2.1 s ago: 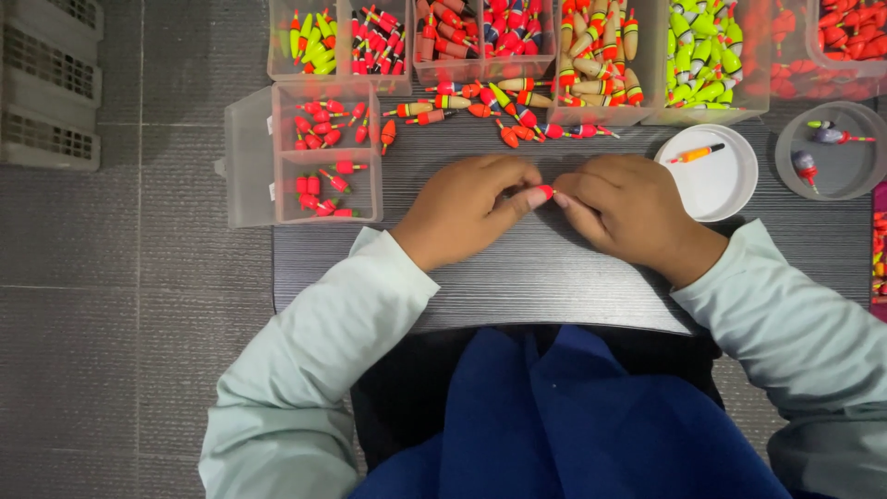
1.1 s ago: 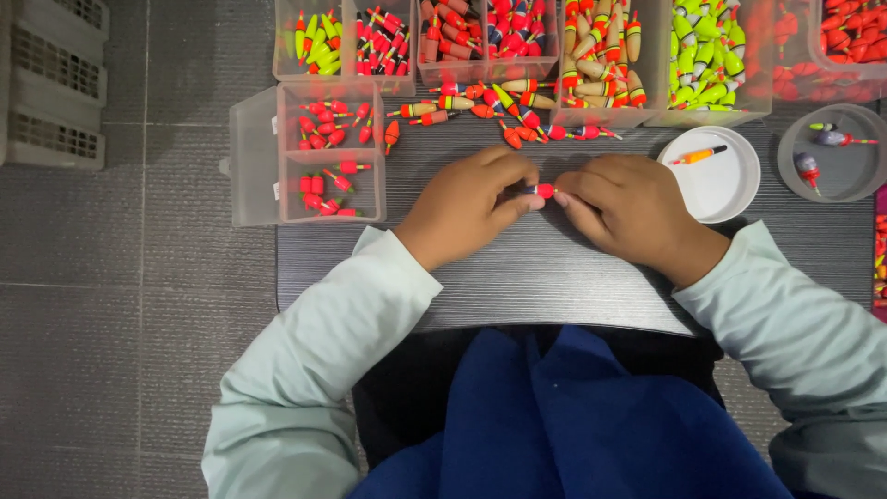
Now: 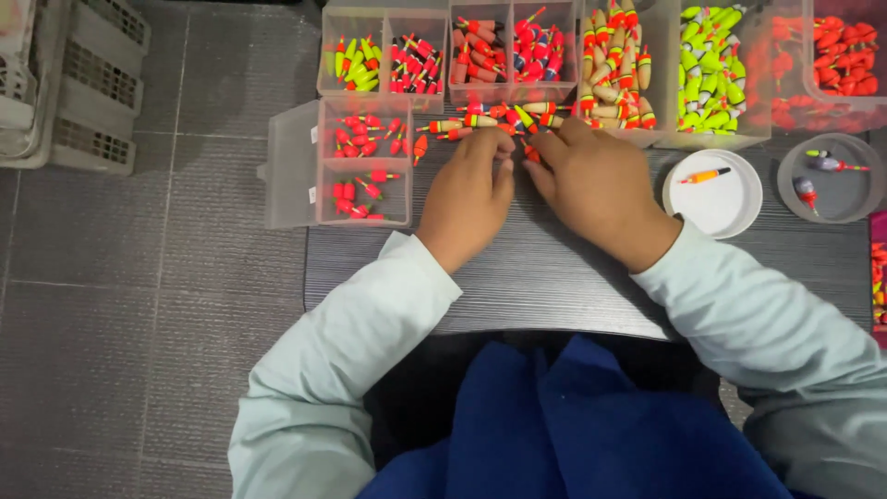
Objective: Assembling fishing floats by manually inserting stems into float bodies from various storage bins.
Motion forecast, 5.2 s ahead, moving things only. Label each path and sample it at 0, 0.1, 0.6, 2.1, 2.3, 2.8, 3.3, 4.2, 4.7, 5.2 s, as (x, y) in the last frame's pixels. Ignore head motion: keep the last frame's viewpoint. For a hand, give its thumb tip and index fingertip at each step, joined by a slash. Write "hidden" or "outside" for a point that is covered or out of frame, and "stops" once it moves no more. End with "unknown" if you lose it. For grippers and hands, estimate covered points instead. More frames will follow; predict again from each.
plump orange float: (532, 154) (525, 160) (564, 195) (565, 199) (565, 199) (565, 199) (566, 200) (568, 201) (583, 187) hidden
slim orange float: (549, 149) (549, 149) (549, 149) (549, 149) (549, 149) (549, 149) (549, 149) (549, 149) (549, 149) (556, 202)
left hand: (505, 164)/(510, 147) (511, 166)/(513, 147) (549, 193)/(544, 204) (549, 191)/(540, 210) (549, 191)/(540, 210) (550, 191)/(541, 210) (550, 193)/(542, 212) (551, 193)/(542, 211) (556, 191)/(559, 186) (540, 205)/(547, 190)
right hand: (534, 169)/(539, 144) (536, 172)/(539, 152) (566, 206)/(567, 190) (562, 208)/(566, 191) (561, 211)/(569, 190) (562, 209)/(568, 191) (563, 208)/(567, 192) (562, 212)/(569, 188) (591, 193)/(597, 180) (836, 72)/(852, 107)

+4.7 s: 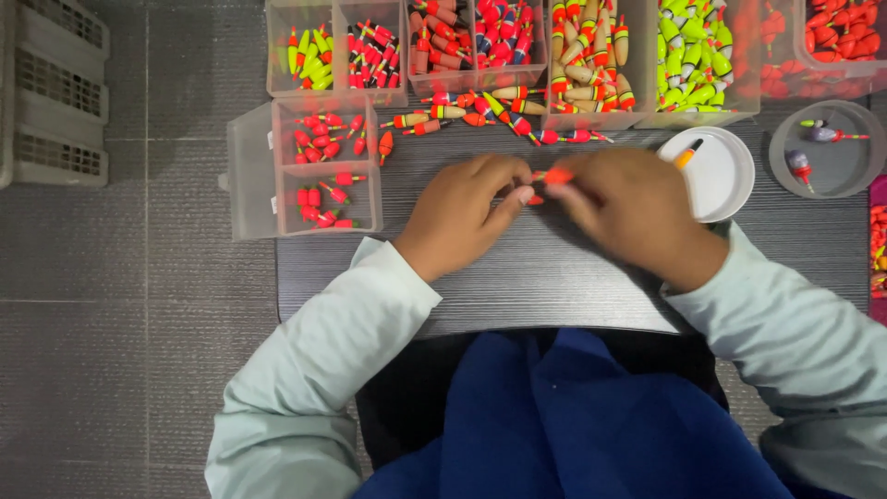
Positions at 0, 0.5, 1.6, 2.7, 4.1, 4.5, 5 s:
slim orange float: (534, 200) (531, 194) (538, 189) (538, 188) (540, 189) (538, 190) (748, 63)
orange float: (475, 119) (475, 119) (475, 119) (475, 119) (475, 119) (475, 119) (515, 147)
left hand: (525, 186)/(529, 178) (513, 198)/(520, 182) (521, 189)/(519, 190) (520, 188)/(520, 190) (522, 188)/(522, 190) (524, 191)/(522, 191) (485, 143)/(478, 111)
right hand: (566, 183)/(573, 167) (829, 30)/(847, 69) (537, 198)/(539, 178) (535, 200)/(543, 175) (536, 200)/(543, 176) (538, 193)/(545, 180) (744, 78)/(768, 56)

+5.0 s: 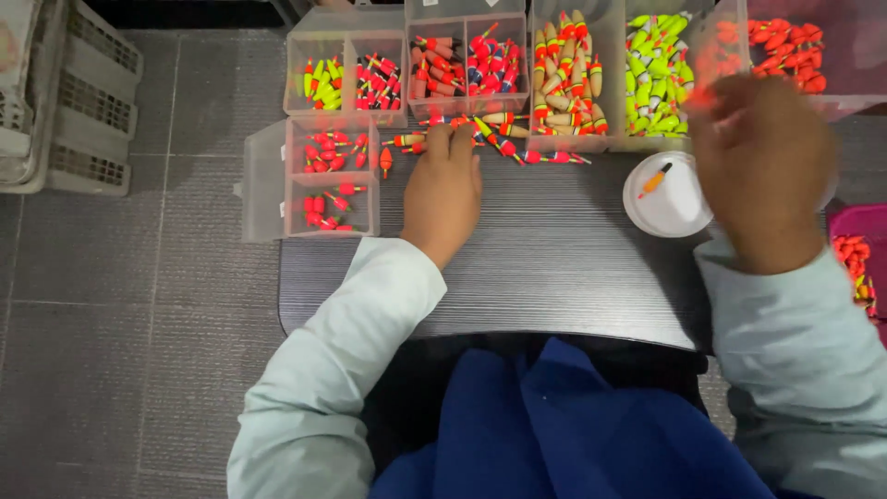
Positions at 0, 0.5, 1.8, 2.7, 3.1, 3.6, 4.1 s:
orange float: (498, 165) (534, 192) (525, 208) (521, 206) (522, 204) stops
left hand: (475, 162)/(469, 134) (538, 200)/(532, 181) (527, 211)/(526, 202) (525, 211)/(528, 198) (525, 208)/(527, 197) (527, 209)/(527, 195) (527, 198)/(525, 201)
right hand: (698, 111)/(718, 92) (652, 166)/(655, 144) (539, 214)/(553, 219) (536, 211)/(551, 217) (537, 210)/(552, 215) (540, 210)/(550, 212) (540, 208)/(547, 209)

